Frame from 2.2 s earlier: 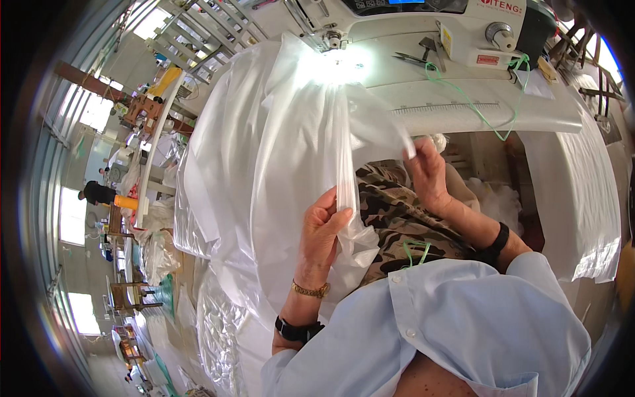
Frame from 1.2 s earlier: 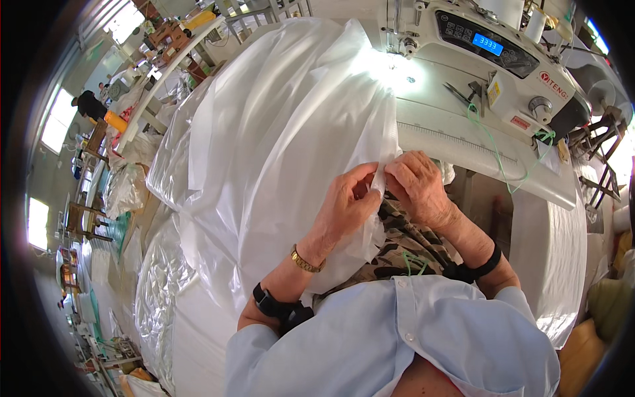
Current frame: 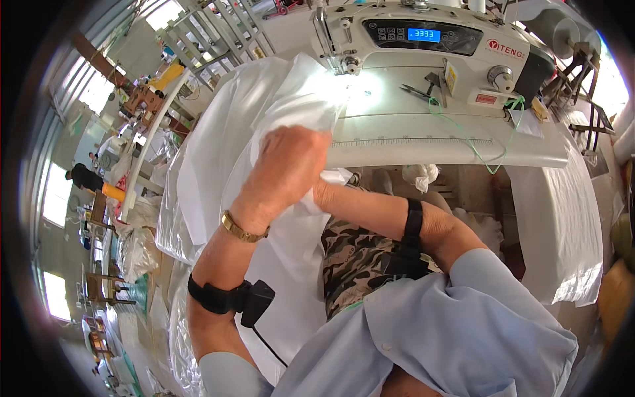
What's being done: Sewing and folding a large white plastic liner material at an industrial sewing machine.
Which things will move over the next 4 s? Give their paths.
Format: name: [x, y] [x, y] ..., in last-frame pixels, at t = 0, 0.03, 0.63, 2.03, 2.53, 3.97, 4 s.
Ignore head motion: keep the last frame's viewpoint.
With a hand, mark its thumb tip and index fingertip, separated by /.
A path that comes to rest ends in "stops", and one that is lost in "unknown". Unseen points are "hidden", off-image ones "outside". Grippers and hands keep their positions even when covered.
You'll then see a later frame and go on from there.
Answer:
large white plastic liner: [253, 154] [253, 158] [259, 188] [258, 196] [260, 193] [263, 165] [264, 164]
left hand: [318, 151]/[311, 154] [324, 162]/[317, 165] [336, 203]/[335, 210] [333, 197]/[329, 181] [331, 197]/[332, 190] [348, 143]/[349, 143] [348, 138]/[349, 139]
right hand: [279, 185]/[271, 175] [278, 194]/[270, 184] [347, 191]/[341, 186] [339, 178]/[339, 169] [346, 154]/[347, 137] [349, 126]/[349, 103] [350, 125]/[350, 104]

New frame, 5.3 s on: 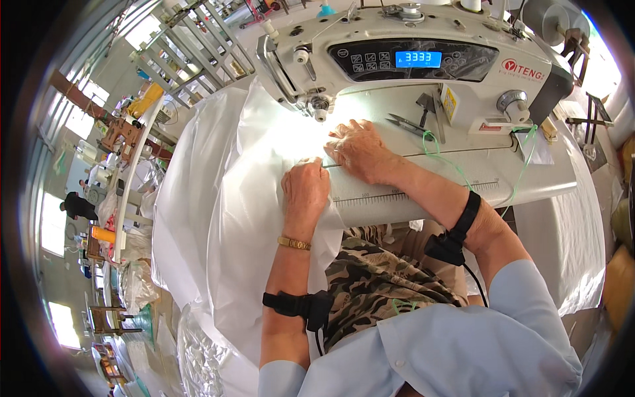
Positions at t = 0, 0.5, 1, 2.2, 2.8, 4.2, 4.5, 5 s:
large white plastic liner: [238, 203] [232, 214] [255, 222] [260, 247] [221, 258] [268, 236] [268, 245] [263, 257]
left hand: [319, 169]/[320, 163] [318, 163]/[317, 165] [188, 204]/[184, 198] [218, 284]/[207, 260] [306, 318]/[296, 308] [261, 319]/[254, 309] [317, 304]/[297, 293] unknown
right hand: [334, 151]/[333, 145] [337, 158]/[328, 147] [336, 166]/[331, 141] [353, 265]/[357, 248] [216, 251]/[218, 243] [370, 263]/[376, 268] [359, 285]/[362, 286] [390, 253]/[402, 249]

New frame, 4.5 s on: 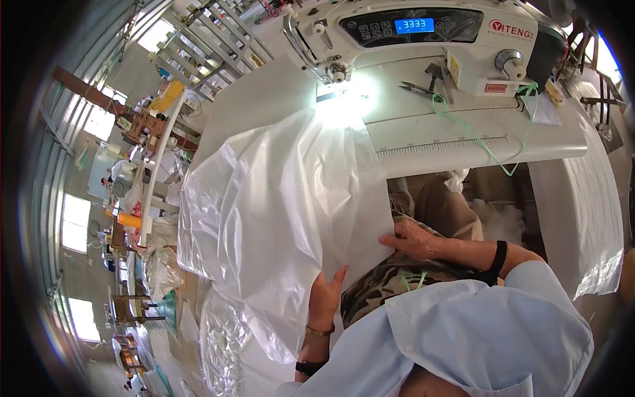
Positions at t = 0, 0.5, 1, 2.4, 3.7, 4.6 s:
large white plastic liner: [293, 208] [288, 216] [261, 238] [279, 220] [277, 215] [292, 219]
right hand: [380, 244]/[383, 248] [409, 208]/[420, 205] [345, 252]/[337, 256] [336, 285]/[339, 290] [345, 177]/[345, 187] [361, 295]/[362, 285]

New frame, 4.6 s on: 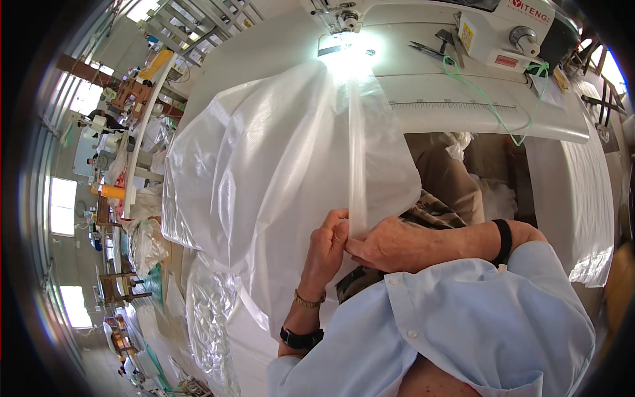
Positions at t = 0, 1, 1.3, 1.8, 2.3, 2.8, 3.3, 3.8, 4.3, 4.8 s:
large white plastic liner: [288, 174] [276, 170] [273, 169] [266, 158] [266, 152] [253, 148] [260, 145] [255, 151] [253, 189] [259, 180]
left hand: [350, 222]/[347, 213] [360, 213]/[354, 218] [365, 215]/[362, 218] [329, 209]/[321, 215] [356, 216]/[344, 221] [363, 78]/[345, 77] [352, 71]/[346, 78] [346, 71]/[345, 72] [356, 71]/[352, 75] [354, 72]/[349, 80]
right hand: [362, 260]/[363, 248] [385, 214]/[388, 210] [377, 245]/[385, 235] [328, 187]/[328, 184] [367, 160]/[368, 150] [369, 168]/[369, 160] [365, 168]/[364, 157] [362, 78]/[362, 62] [366, 64]/[359, 60] [363, 59]/[364, 60]

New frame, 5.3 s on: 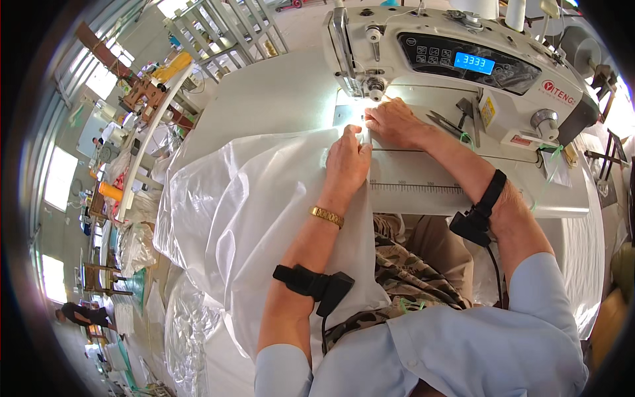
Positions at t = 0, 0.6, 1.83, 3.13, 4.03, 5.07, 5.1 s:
large white plastic liner: [268, 213] [265, 211] [266, 210] [281, 247] [289, 248] [277, 258] [277, 257]
left hand: [368, 144]/[360, 131] [362, 137]/[359, 130] [365, 137]/[360, 127] [349, 307]/[347, 304] [329, 324]/[324, 317] [329, 293]/[329, 293] [332, 293]/[331, 294]
right hand: [368, 123]/[372, 123] [376, 129]/[368, 122] [374, 132]/[377, 131] [387, 297]/[389, 282] [351, 326]/[351, 315] [384, 276]/[383, 262] [381, 275]/[380, 265]

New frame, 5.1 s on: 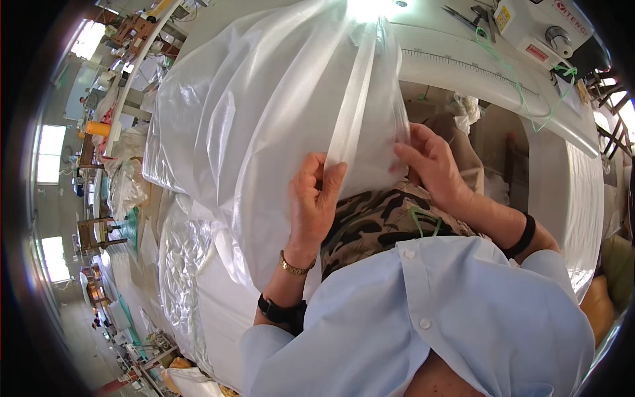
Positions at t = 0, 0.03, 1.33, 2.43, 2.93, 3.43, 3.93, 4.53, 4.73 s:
large white plastic liner: [278, 119] [278, 118] [297, 110] [280, 110] [267, 116] [260, 104] [252, 82] [259, 109] [257, 112]
left hand: [337, 163]/[336, 166] [341, 162]/[339, 166] [348, 173]/[350, 176] [348, 170]/[348, 175] [359, 176]/[361, 171] [336, 162]/[333, 173] [321, 170]/[319, 167] [327, 182]/[330, 168] [333, 175]/[334, 155]
right hand: [403, 145]/[401, 134] [400, 145]/[396, 139] [364, 228]/[354, 223] [420, 130]/[432, 127] [368, 209]/[372, 200] [371, 145]/[371, 146] [285, 149]/[270, 140] [354, 125]/[354, 115] [351, 144]/[350, 129]

